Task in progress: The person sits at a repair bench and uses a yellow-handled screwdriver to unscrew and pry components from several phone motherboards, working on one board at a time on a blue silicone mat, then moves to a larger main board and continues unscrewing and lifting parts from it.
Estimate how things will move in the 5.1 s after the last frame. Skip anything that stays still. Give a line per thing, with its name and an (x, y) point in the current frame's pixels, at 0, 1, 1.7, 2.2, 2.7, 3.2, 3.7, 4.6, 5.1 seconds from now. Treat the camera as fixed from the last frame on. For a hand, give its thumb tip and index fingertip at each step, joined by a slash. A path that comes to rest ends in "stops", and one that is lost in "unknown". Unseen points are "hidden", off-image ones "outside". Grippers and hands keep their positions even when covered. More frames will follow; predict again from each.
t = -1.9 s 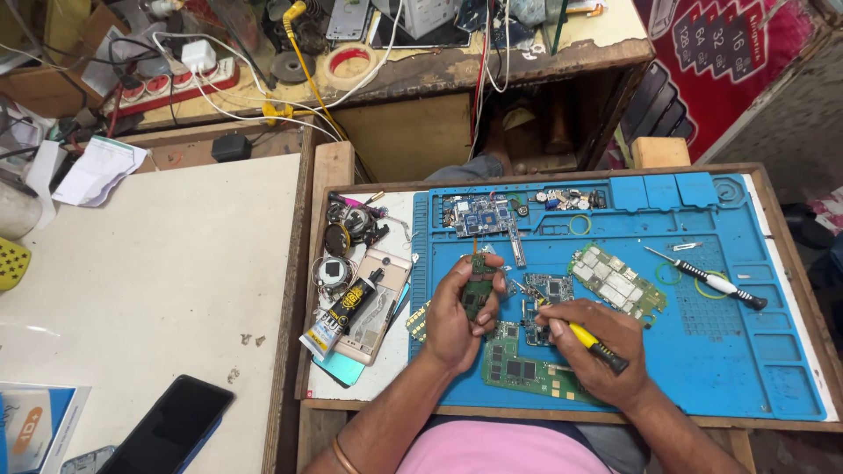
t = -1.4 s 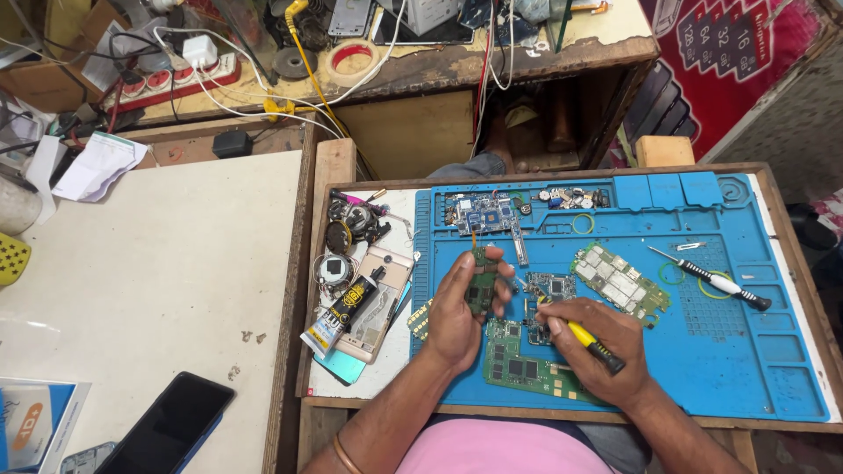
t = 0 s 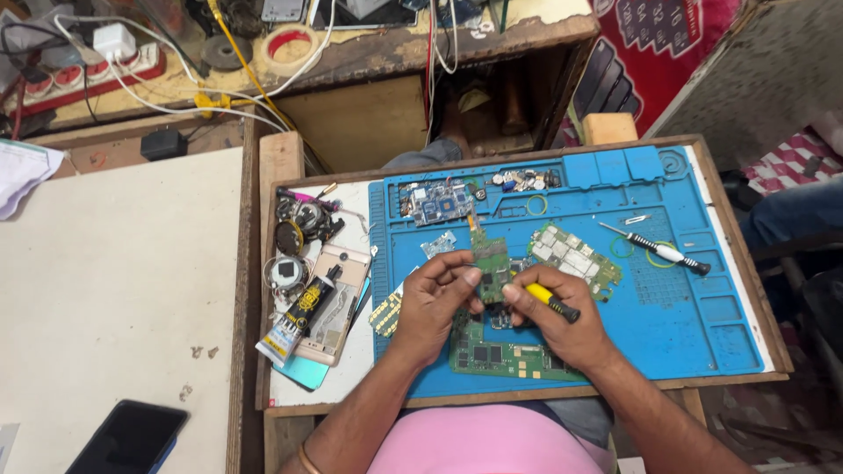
small green circuit board with white keypad film: (491, 270) (491, 265) (491, 267) (493, 268) (493, 270) (492, 270) (492, 268) (452, 246) (459, 252)
yellow-handled screwdriver: (540, 294) (545, 292) (545, 295) (545, 295) (546, 295) (545, 296) (548, 296) (544, 326) (563, 333)
left hand: (474, 274)/(478, 258) (476, 286)/(480, 255) (477, 289)/(480, 260) (477, 289)/(480, 262) (475, 286)/(480, 265) (474, 286)/(479, 265) (476, 286)/(478, 262) (432, 256)/(472, 240) (425, 253)/(486, 253)
right hand: (511, 294)/(510, 298) (520, 288)/(510, 288) (520, 292)/(510, 290) (521, 295)/(512, 292) (521, 295)/(512, 292) (522, 298)/(512, 293) (523, 296)/(514, 291) (517, 317)/(513, 299) (535, 321)/(525, 299)

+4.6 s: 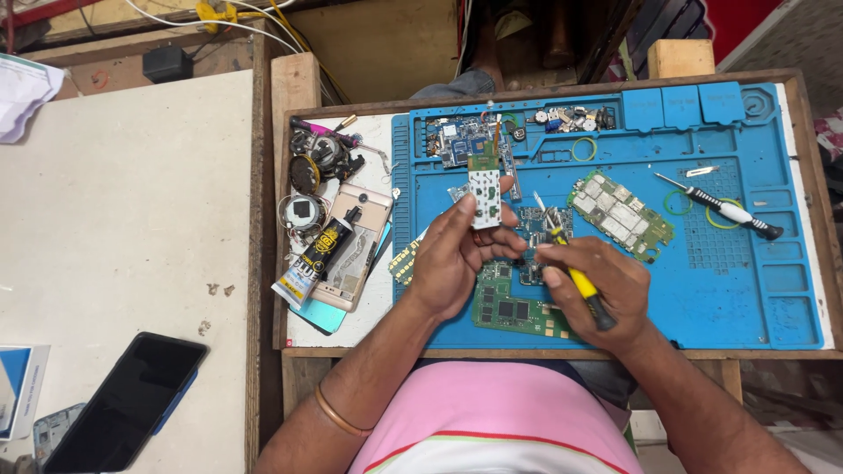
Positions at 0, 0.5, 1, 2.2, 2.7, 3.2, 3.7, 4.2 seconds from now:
small green circuit board with white keypad film: (485, 188) (493, 195) (506, 208) (506, 206) (504, 206) (506, 208) (514, 213) (514, 214)
yellow-handled screwdriver: (580, 278) (599, 286) (605, 276) (600, 288) (604, 280) (606, 279) (601, 282) (610, 277)
left hand: (463, 197)/(507, 182) (457, 194)/(521, 198) (473, 202)/(535, 218) (471, 202)/(534, 213) (470, 201)/(534, 213) (471, 200)/(538, 216) (480, 204)/(543, 220) (480, 207)/(543, 225)
right hand: (550, 267)/(548, 248) (570, 272)/(561, 249) (579, 261)/(570, 232) (570, 274)/(553, 253) (574, 267)/(552, 245) (576, 268)/(554, 249) (571, 271)/(550, 251) (579, 266)/(559, 244)

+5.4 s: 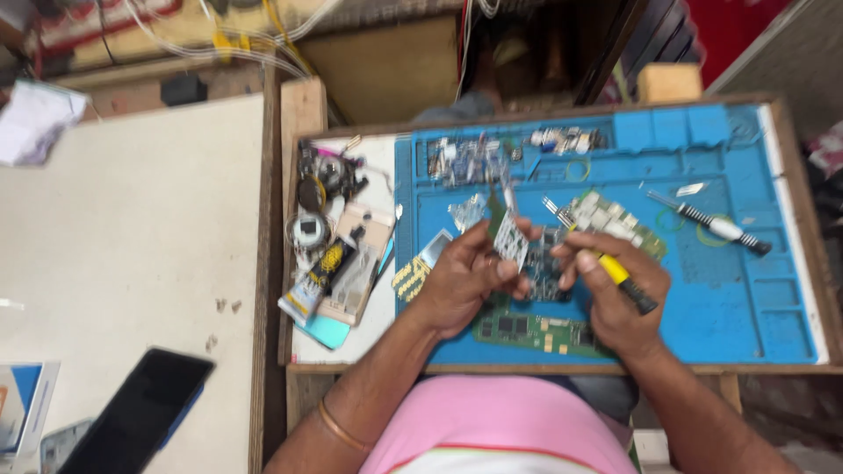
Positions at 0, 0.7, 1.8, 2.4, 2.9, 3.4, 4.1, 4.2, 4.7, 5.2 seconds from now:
small green circuit board with white keypad film: (508, 237) (515, 246) (522, 241) (568, 230) (594, 235) (534, 244) (540, 260) (538, 260) (546, 273) (556, 289)
yellow-handled screwdriver: (613, 269) (575, 262) (570, 263) (617, 251) (657, 262) (594, 260) (597, 252) (596, 251) (598, 239) (607, 240)
left hand: (511, 264)/(521, 225) (528, 274)/(535, 232) (520, 256)/(527, 221) (467, 278)/(449, 232) (568, 264)/(557, 219) (509, 238)/(516, 214) (554, 309)/(519, 215) (554, 311)/(520, 215) (560, 324)/(532, 231) (567, 338)/(549, 251)
right hand: (586, 260)/(575, 239) (544, 279)/(546, 235) (534, 281)/(542, 233) (580, 261)/(594, 233) (607, 273)/(627, 228) (551, 280)/(563, 246) (559, 252)/(558, 256) (560, 253)/(557, 257) (572, 243)/(558, 230) (579, 246)/(574, 236)

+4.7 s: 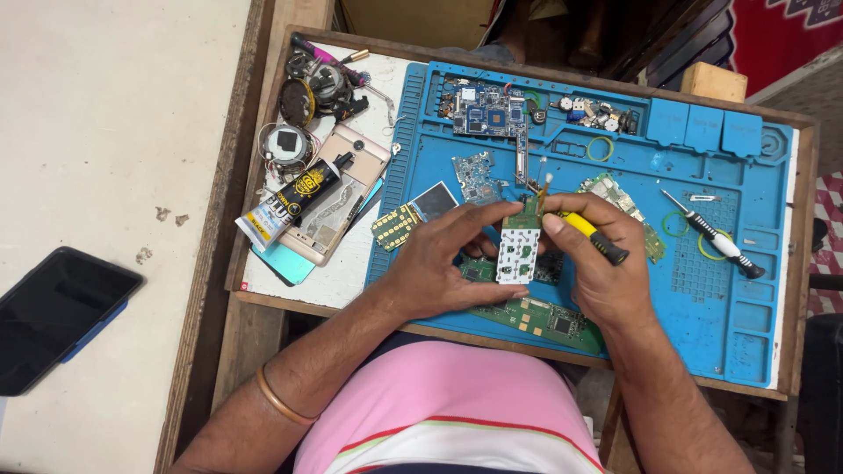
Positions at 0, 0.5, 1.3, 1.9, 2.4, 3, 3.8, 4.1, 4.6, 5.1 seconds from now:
small green circuit board with white keypad film: (519, 248) (524, 265) (526, 271) (503, 228) (497, 230) (497, 230) (498, 224) (512, 250) (592, 257) (583, 256)
yellow-handled screwdriver: (578, 225) (586, 229) (595, 229) (593, 275) (565, 284) (567, 281) (595, 258) (560, 253) (649, 266) (637, 264)
left hand: (520, 299)/(518, 202) (522, 313)/(530, 226) (520, 319)/(530, 234) (514, 279)/(494, 184) (513, 277)/(486, 187) (511, 276)/(483, 190) (508, 269)/(483, 186) (520, 303)/(502, 213) (34, 294)/outside outside
right hand: (552, 224)/(541, 208) (557, 228)/(555, 217) (565, 219)/(559, 219) (572, 261)/(558, 233) (539, 262)/(524, 244) (542, 261)/(523, 245) (571, 236)/(553, 220) (524, 248)/(515, 246) (614, 254)/(612, 253) (599, 251)/(601, 250)

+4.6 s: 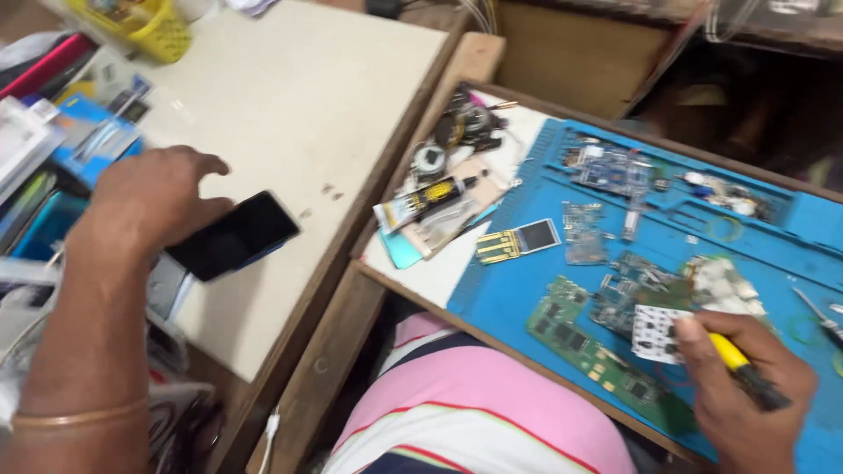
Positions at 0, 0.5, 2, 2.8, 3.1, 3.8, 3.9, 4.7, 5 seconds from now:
small green circuit board with white keypad film: (663, 325) (652, 321) (674, 303) (616, 285) (614, 283) (613, 288) (614, 287) (612, 292) (612, 295)
yellow-handled screwdriver: (727, 352) (714, 344) (737, 334) (674, 316) (669, 312) (674, 318) stops
left hand: (224, 210)/(219, 175) (181, 240)/(182, 220) (622, 355)/(649, 241) (601, 343)/(619, 236) (601, 335)/(617, 237) (595, 336)/(617, 240) (594, 335)/(617, 238) (595, 336)/(621, 247) (595, 338)/(623, 252)
right hand: (687, 327)/(687, 328) (670, 319)/(675, 321) (696, 315)/(699, 315) (634, 297)/(635, 289) (635, 301)/(636, 285) (637, 304)/(632, 292) (635, 306)/(633, 290) (636, 308)/(635, 297) (637, 300)/(632, 299)

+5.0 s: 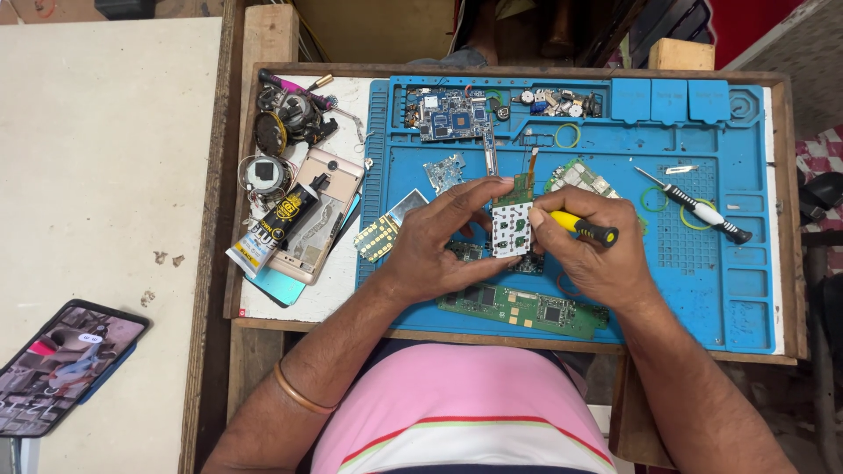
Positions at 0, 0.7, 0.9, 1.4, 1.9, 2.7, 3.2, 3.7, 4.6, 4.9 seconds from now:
small green circuit board with white keypad film: (512, 221) (508, 215) (506, 213) (505, 211) (507, 215) (514, 226) (428, 147) (493, 192) (489, 183) (489, 183)
yellow-handled screwdriver: (565, 221) (558, 218) (555, 219) (553, 219) (555, 222) (569, 225) (549, 215) (537, 226) stops
dark blue phone motherboard: (485, 254) (485, 254) (485, 254) (485, 254) (485, 254) (485, 254) (485, 254) (508, 247) (506, 240) (469, 261)
left hand: (513, 264)/(507, 181) (509, 259)/(500, 173) (509, 259)/(500, 173) (507, 252)/(498, 170) (510, 258)/(499, 175) (513, 266)/(506, 185) (464, 192)/(396, 126) (508, 238)/(476, 151) (468, 293)/(481, 195) (439, 324)/(479, 195)
right hand: (533, 217)/(529, 217) (529, 230)/(525, 208) (527, 237)/(521, 209) (528, 244)/(520, 204) (528, 236)/(524, 210) (536, 215)/(531, 217) (512, 267)/(534, 191) (514, 285)/(532, 189) (484, 317)/(523, 191) (449, 345)/(496, 211)

